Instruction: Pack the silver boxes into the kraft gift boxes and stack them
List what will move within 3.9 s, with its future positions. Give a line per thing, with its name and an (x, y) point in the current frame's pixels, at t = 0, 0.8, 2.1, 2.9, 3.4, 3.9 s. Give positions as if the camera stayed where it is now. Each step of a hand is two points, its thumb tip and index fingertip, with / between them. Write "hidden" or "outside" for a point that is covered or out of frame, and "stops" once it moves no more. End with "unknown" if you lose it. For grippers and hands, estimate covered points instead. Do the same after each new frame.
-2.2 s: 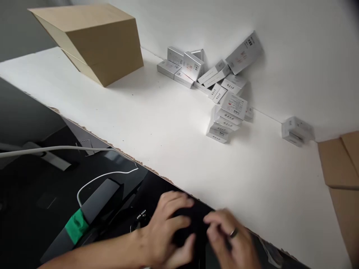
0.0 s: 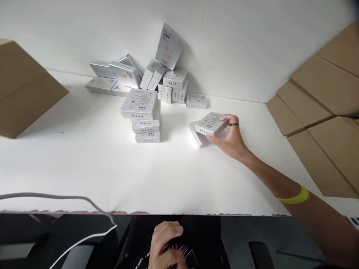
silver box: (211, 124) (203, 154) (208, 157) (204, 138) stops
silver box: (197, 135) (172, 163) (190, 159) stops
silver box: (196, 100) (196, 100) (196, 100) (195, 102) (218, 111) hidden
left hand: (177, 244)/(176, 261) (175, 181)/(164, 154) (182, 222)/(168, 191) (165, 194)/(158, 182) (163, 195)/(157, 183) (168, 196)/(161, 180)
right hand: (208, 136)/(221, 120) (214, 169)/(214, 135) (208, 175)/(195, 143) (192, 105)/(198, 92) (210, 119)/(223, 109) unknown

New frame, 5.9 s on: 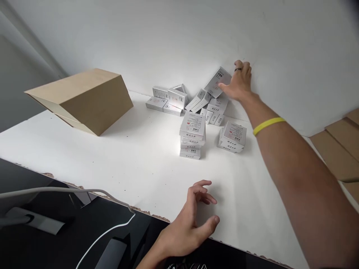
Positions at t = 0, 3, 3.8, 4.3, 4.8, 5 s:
silver box: (193, 126) (193, 126) (193, 126) (193, 126) (194, 124) (233, 135)
silver box: (218, 82) (235, 124) stops
kraft gift box: hidden outside (290, 217) (295, 214) (300, 211) (302, 210)
left hand: (214, 221)/(209, 199) (235, 217)/(226, 195) (248, 226)/(246, 228) (253, 196)/(243, 192) (200, 137)/(187, 123) (268, 155)/(255, 136)

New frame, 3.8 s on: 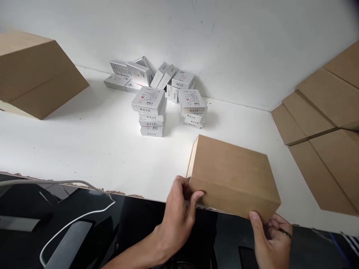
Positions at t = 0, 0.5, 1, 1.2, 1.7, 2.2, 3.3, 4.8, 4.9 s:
silver box: (149, 99) (149, 99) (148, 101) (165, 102) (222, 178) (221, 174) hidden hidden hidden
silver box: (151, 117) (151, 117) (151, 117) (151, 117) (151, 117) (156, 109) (233, 182) hidden (224, 174)
silver box: (151, 124) (151, 124) (151, 124) (151, 124) (151, 124) (151, 124) (151, 124) (230, 169) (263, 178)
kraft gift box: (233, 178) (236, 175) (240, 172) (242, 170) (244, 172) (243, 173) (245, 172) (242, 170) (245, 169)
left hand: (195, 190)/(192, 191) (191, 162)/(182, 160) (155, 115)/(130, 98) (190, 117)/(163, 93) (244, 192)/(232, 184) (166, 122)/(148, 103) (239, 185)/(240, 158) (232, 185)/(232, 163) (252, 195)/(256, 171)

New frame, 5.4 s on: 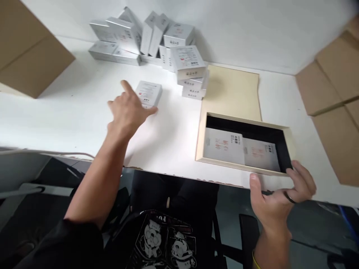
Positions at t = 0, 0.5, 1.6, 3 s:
silver box: (224, 146) (224, 146) (224, 146) (231, 152)
silver box: (148, 96) (168, 96) (156, 148) (256, 157)
left hand: (156, 111)/(128, 89) (182, 110)/(161, 92) (154, 160)/(159, 133) (226, 167)/(240, 144)
right hand: (244, 175)/(282, 169) (238, 171)/(276, 165) (238, 173)/(274, 166) (249, 170)/(246, 157)

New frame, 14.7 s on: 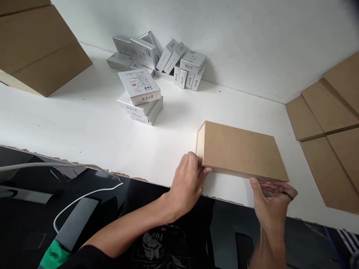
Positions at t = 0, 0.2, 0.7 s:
left hand: (205, 165)/(200, 172) (204, 166)/(199, 173) (201, 167)/(192, 173)
right hand: (251, 179)/(273, 185) (250, 180)/(273, 188) (250, 182)/(266, 199)

